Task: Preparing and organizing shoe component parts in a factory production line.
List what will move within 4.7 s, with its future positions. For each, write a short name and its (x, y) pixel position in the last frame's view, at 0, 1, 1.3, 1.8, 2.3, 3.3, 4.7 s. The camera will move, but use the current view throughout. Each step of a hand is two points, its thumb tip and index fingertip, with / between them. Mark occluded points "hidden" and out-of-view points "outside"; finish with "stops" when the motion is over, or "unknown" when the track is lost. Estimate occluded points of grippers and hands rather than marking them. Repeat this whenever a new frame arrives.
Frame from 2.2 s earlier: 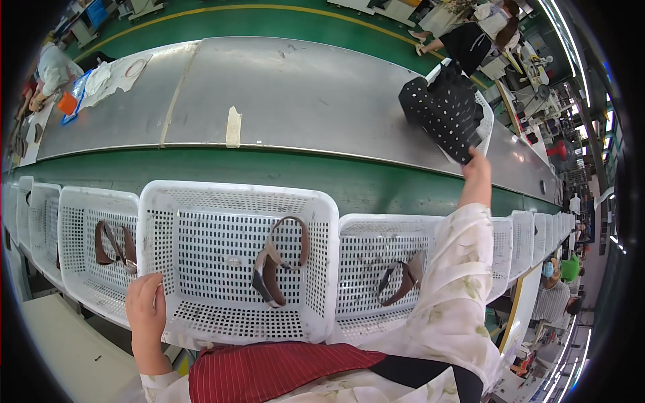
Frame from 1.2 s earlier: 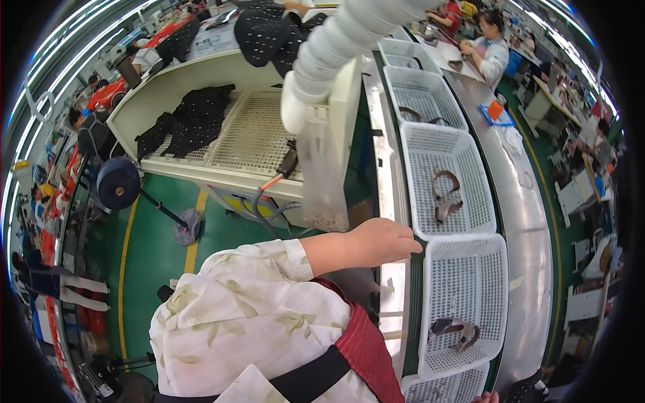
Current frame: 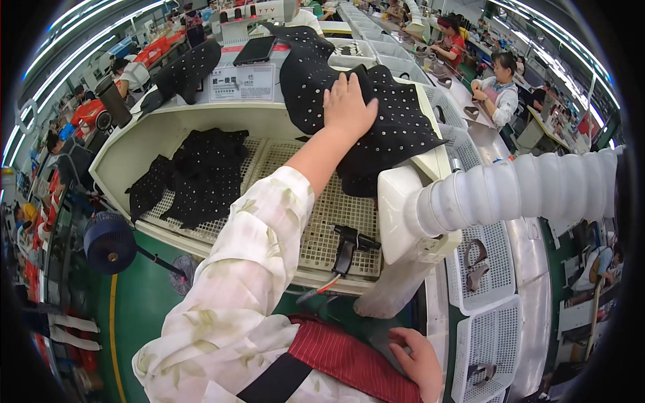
black studded shoe upper: (312, 86) (312, 86) (312, 86) (312, 86) (368, 104) (238, 163) (521, 367)
black studded shoe upper: (361, 86) (379, 124) (356, 178) (377, 163) hidden hidden hidden
left hand: (378, 101)/(354, 76) (416, 81)/(424, 79) (415, 159)/(413, 146) (418, 88)/(415, 122) (423, 162)/(417, 138) outside (555, 361)/(549, 350)
right hand: (392, 349)/(393, 334) (398, 336)/(403, 323) (396, 330)/(401, 318) (396, 334)/(401, 318) (393, 343)/(399, 328) (403, 375)/(406, 354) (507, 379)/(534, 365)

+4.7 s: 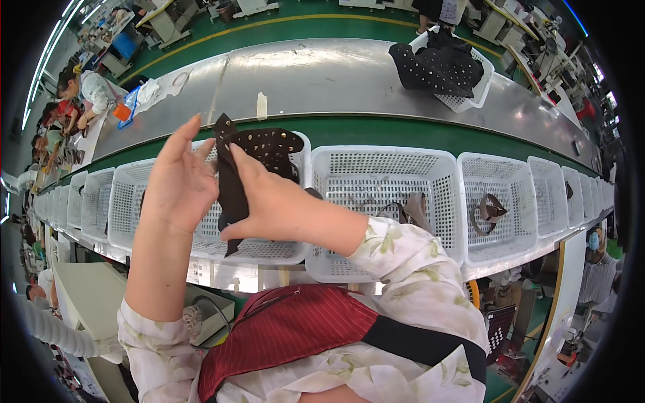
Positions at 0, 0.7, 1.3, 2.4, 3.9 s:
black studded shoe upper: (252, 161) (358, 33) (456, 66) hidden hidden
left hand: (197, 121)/(211, 117) (129, 124)/(137, 105) (159, 238)/(165, 224) (195, 358)/(189, 350) outside
right hand: (232, 226)/(240, 142) (412, 8)/(419, 0) (482, 98)/(479, 97) (208, 303)/(200, 296) (142, 343)/(137, 336)

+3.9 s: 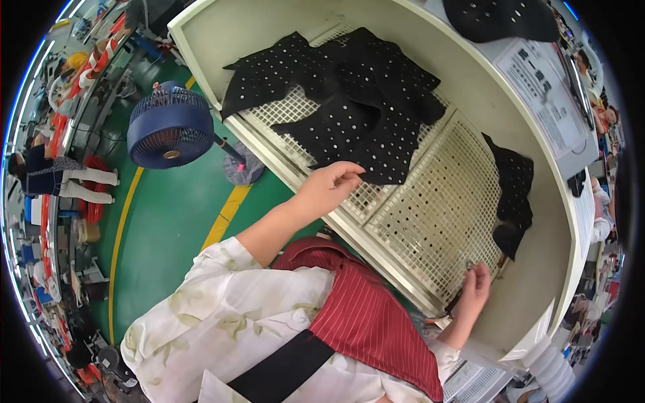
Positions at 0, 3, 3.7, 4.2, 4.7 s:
black studded shoe upper: (348, 131) (316, 43) (453, 252) (482, 197) (447, 222)
right hand: (471, 272)/(478, 263) (396, 254)/(400, 234) (480, 196)/(449, 202) (510, 211)/(521, 185) (457, 257)/(463, 252)

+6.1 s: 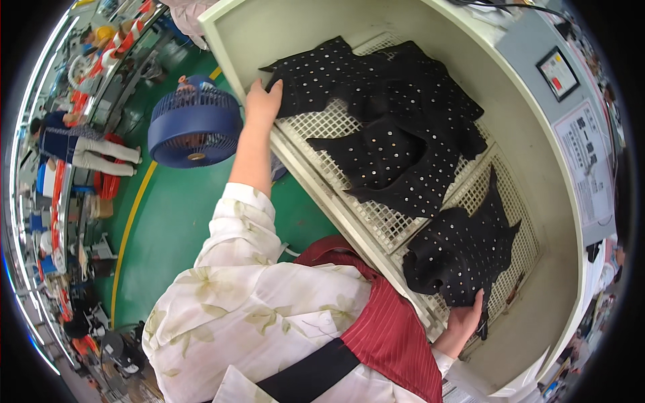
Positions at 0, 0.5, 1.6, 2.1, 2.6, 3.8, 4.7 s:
black studded shoe upper: (464, 250) (468, 259) (489, 294) (482, 288) hidden hidden hidden
black studded shoe upper: (307, 79) (308, 64) (465, 238) (432, 238) (440, 265) (448, 260) (450, 257)
black studded shoe upper: (413, 86) (413, 86) (413, 86) (413, 86) (413, 86) (412, 93) (389, 135)
left hand: (277, 82)/(257, 78) (253, 29)/(262, 17) (532, 190)/(526, 196) (483, 170)/(476, 157) (467, 264)/(466, 242) (487, 149)/(484, 115) (345, 163)/(352, 146)
right hand: (483, 291)/(477, 279) (498, 291)/(504, 283) (468, 294)/(477, 281) (455, 305)/(471, 288) (467, 299)/(472, 287) (457, 299)/(468, 293) (462, 295)/(472, 286)

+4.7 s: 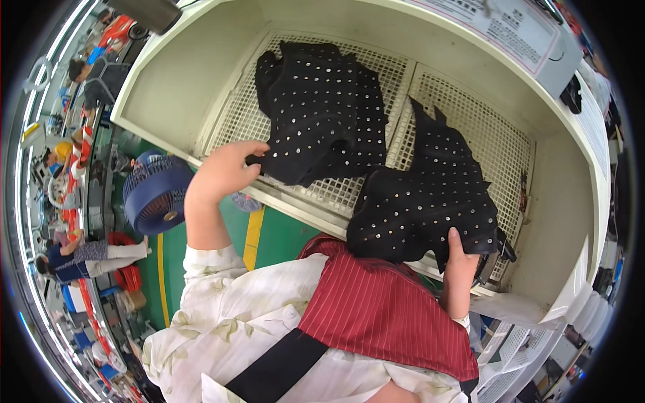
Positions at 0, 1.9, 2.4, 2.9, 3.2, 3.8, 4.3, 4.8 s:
black studded shoe upper: (312, 116) (305, 120) (444, 179) (449, 198) (457, 215) (490, 393) outside hidden
left hand: (261, 166)/(263, 148) (297, 110)/(291, 106) (461, 224)/(457, 211) (445, 241)/(454, 205) (336, 183)/(344, 158) (442, 215)/(451, 211) (503, 332)/(511, 332) (535, 337)/(547, 330)
right hand: (453, 229)/(464, 215) (454, 229)/(466, 214) (448, 228)/(457, 210) (445, 239)/(451, 214) (452, 234)/(452, 218) outside outside unknown

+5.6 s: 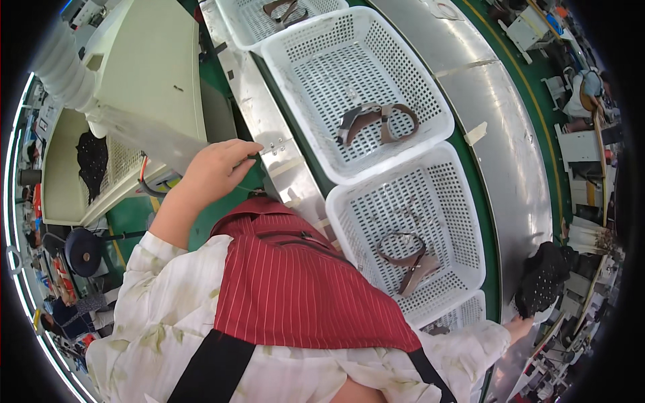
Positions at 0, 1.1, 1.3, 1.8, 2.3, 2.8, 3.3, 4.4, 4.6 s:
black studded shoe upper: (94, 161) (94, 161) (94, 161) (89, 151) (76, 149) (95, 140) (102, 139) (107, 139) (110, 139)
black heat gun: (159, 118) (159, 118) (159, 118) (159, 118) (159, 118) (180, 111) (158, 112) (109, 130) (108, 140)
left hand: (251, 161)/(259, 149) (133, 156)/(132, 147) (123, 153)/(117, 144) (119, 154)/(116, 145) (101, 134)/(103, 129) (136, 155)/(135, 145) (105, 137)/(98, 126) (108, 135)/(108, 143) (108, 135)/(107, 143)
right hand: (532, 314)/(532, 311) (214, 210)/(209, 200) (166, 184)/(168, 174) (144, 174)/(146, 166) (162, 149)/(166, 141) (185, 132)/(197, 120) (159, 122)/(165, 120) (114, 143)/(121, 135) (114, 155)/(121, 146)

